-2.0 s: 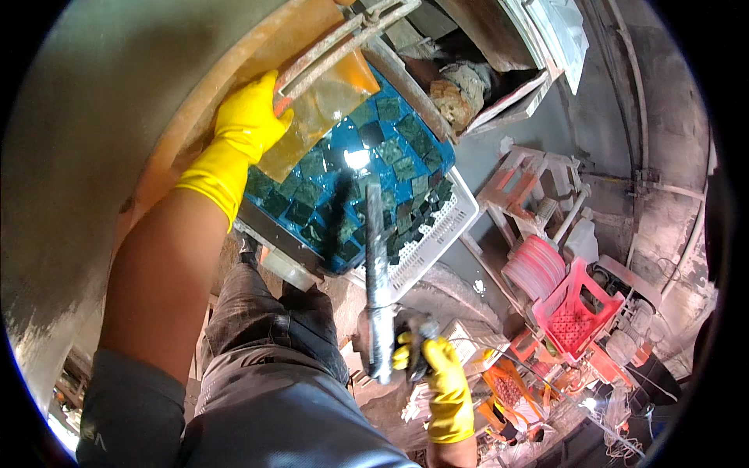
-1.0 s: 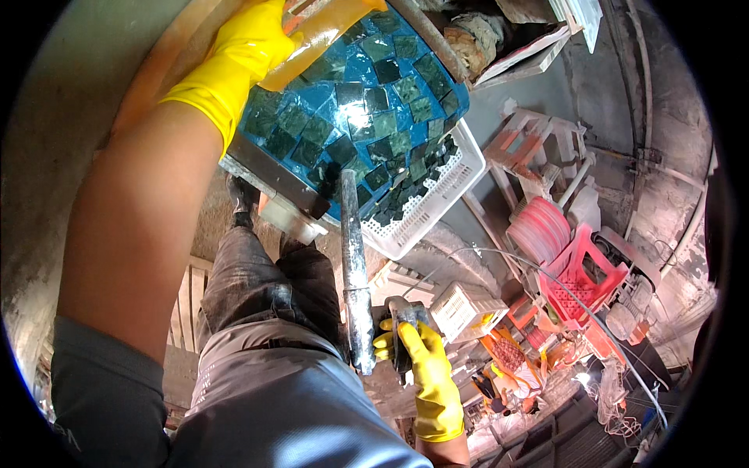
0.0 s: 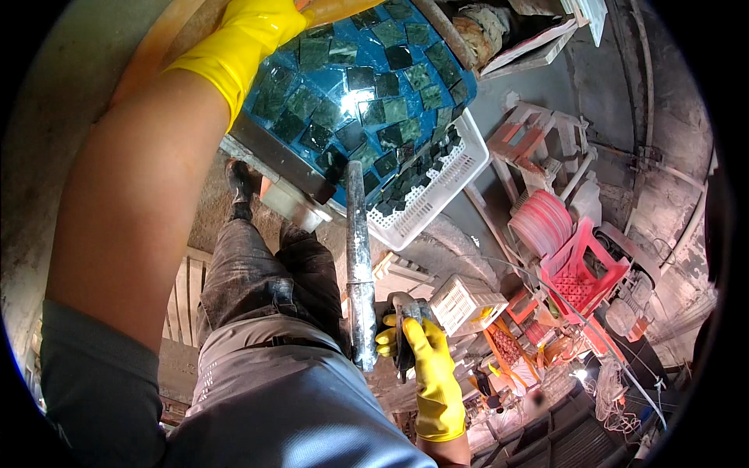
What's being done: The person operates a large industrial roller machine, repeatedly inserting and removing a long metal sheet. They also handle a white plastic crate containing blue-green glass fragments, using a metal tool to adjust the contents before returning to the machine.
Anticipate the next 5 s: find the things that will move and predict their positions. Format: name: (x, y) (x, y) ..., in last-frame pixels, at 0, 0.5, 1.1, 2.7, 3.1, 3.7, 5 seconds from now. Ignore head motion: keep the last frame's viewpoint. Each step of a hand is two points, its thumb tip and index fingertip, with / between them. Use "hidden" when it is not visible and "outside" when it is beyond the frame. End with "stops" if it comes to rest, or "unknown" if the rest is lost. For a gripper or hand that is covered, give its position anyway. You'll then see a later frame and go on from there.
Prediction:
orange flap with metal frame: (330, 8) (331, 8) outside (334, 15) (329, 8) outside outside
left hand: (313, 5)/outside (312, 2)/outside (308, 14)/outside (296, 38)/(283, 3) (292, 27)/outside (287, 16)/outside (287, 17)/outside

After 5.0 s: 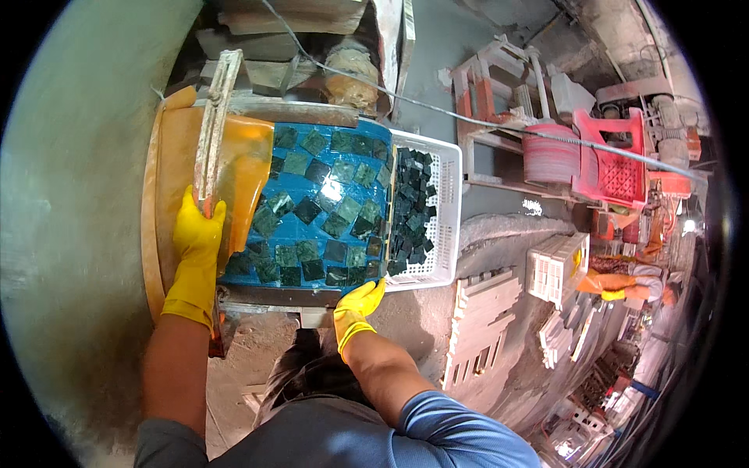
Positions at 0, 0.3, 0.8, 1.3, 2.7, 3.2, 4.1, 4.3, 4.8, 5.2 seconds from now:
left hand: (220, 205)/(194, 184) (221, 202)/(191, 184) (278, 339)/(256, 322) (290, 431)/(281, 429) (185, 430)/(184, 427) (137, 416)/(138, 414) (81, 375)/(81, 372) (64, 362)/(64, 358) (52, 357)/(55, 356) (50, 365)/(52, 365)
right hand: (371, 282)/(384, 278) (375, 280)/(385, 276) (378, 261)/(389, 257) (418, 347)/(417, 337) (59, 337)/(48, 320) (41, 327)/(38, 317) (34, 327)/(35, 323) (29, 317)/(30, 313) unknown

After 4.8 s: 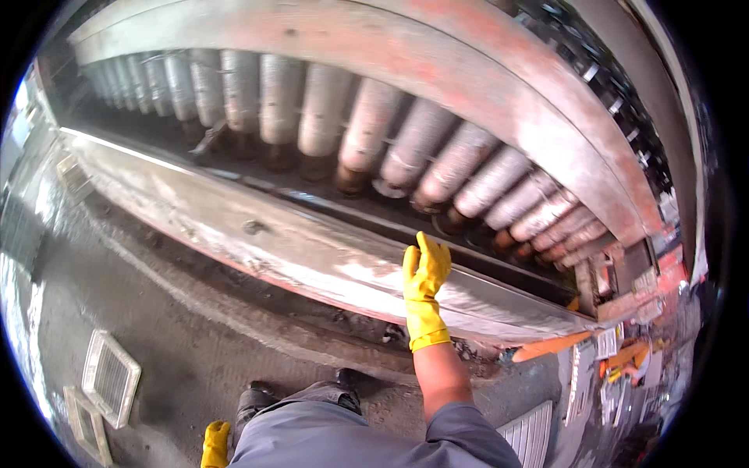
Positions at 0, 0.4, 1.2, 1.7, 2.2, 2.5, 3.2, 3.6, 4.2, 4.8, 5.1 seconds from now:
left hand: (229, 425)/(224, 423) (168, 429)/(167, 429) (97, 288)/(94, 285) (97, 158)/(97, 150) (99, 168)/(97, 162) (100, 169)/(97, 163) (99, 172)/(96, 166) (101, 162)/(98, 157) (103, 156)/(100, 152) (107, 147)/(104, 142) (110, 143)/(107, 138)
right hand: (413, 248)/(424, 235) (310, 213)/(319, 202) (277, 204)/(290, 191) (243, 194)/(260, 200) (250, 213)/(266, 221) (252, 219)/(273, 226) (249, 229)/(268, 233) (256, 213)/(274, 219) (258, 202)/(274, 208) (267, 187)/(284, 193) (273, 182)/(289, 187)

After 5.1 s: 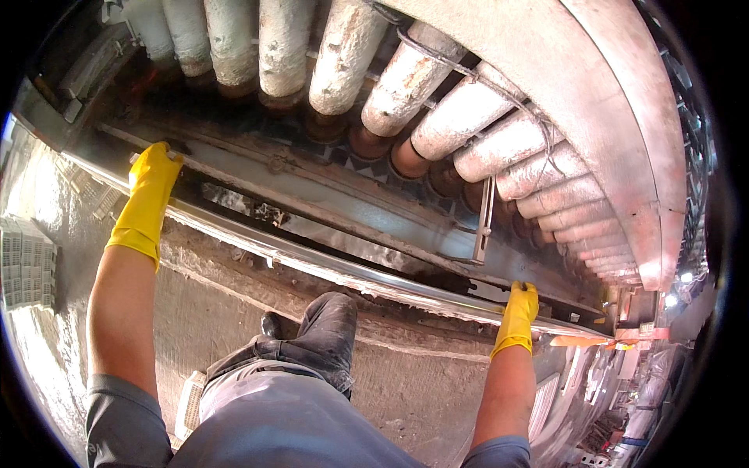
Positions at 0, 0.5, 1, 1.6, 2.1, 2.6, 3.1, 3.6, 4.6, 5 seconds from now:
left hand: (177, 156)/(162, 143) (184, 144)/(169, 132) (192, 129)/(178, 120) (181, 144)/(170, 135) (175, 150)/(164, 142) (167, 169)/(156, 160) (159, 187)/(149, 176) (157, 197)/(146, 187) unknown
right hand: (517, 280)/(524, 283) (519, 269)/(525, 273) (521, 255)/(527, 260) (516, 276)/(525, 280) (514, 283)/(519, 288) (510, 300)/(516, 303) (505, 316)/(511, 318) (498, 327)/(508, 328) (500, 329)/(507, 330) (508, 311)/(514, 314)

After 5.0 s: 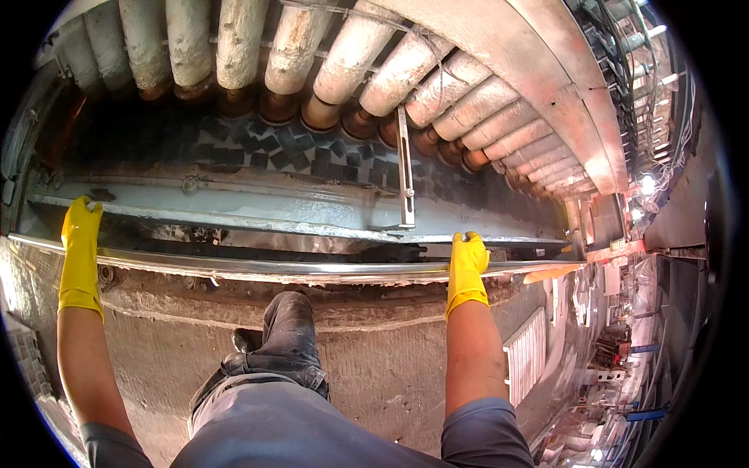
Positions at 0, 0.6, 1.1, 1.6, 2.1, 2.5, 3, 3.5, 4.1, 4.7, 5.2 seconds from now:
left hand: (94, 204)/(83, 198) (96, 195)/(85, 189) (101, 169)/(90, 165) (108, 149)/(97, 146) (112, 142)/(101, 139) (103, 164)/(93, 160) (99, 183)/(87, 178) (96, 193)/(86, 188) (92, 221)/(81, 216) (91, 238)/(81, 231) (90, 237)/(80, 231)
right hand: (460, 233)/(469, 236) (457, 226)/(467, 227) (455, 207)/(466, 207) (455, 190)/(464, 195) (453, 185)/(463, 189) (456, 201)/(465, 205) (459, 216)/(467, 220) (459, 224)/(468, 227) (460, 248)/(468, 250) (461, 264)/(470, 264) (460, 263)/(470, 262)

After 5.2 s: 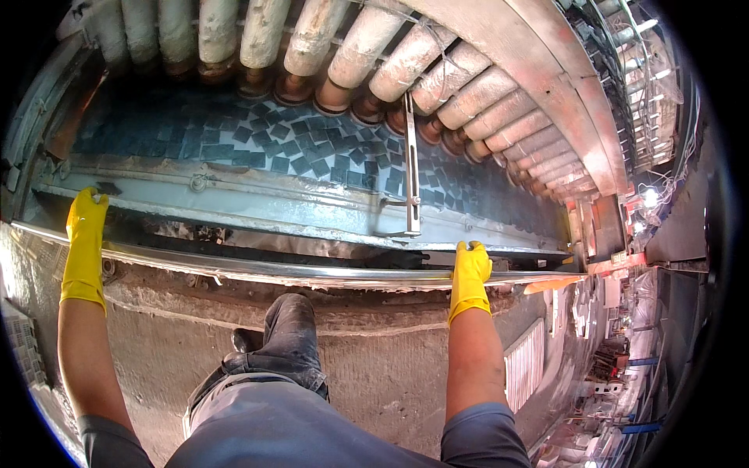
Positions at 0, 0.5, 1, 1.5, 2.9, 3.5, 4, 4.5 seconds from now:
left hand: (100, 195)/(91, 190) (108, 164)/(98, 161) (112, 155)/(101, 151) (119, 135)/(108, 131) (126, 119)/(115, 117) (117, 139)/(105, 134) (113, 156)/(101, 151) (109, 174)/(98, 169)
right hand: (462, 242)/(471, 244) (461, 215)/(470, 219) (462, 207)/(470, 211) (460, 193)/(468, 199) (457, 180)/(467, 184) (459, 194)/(468, 199) (461, 209)/(469, 214) (461, 225)/(469, 228)

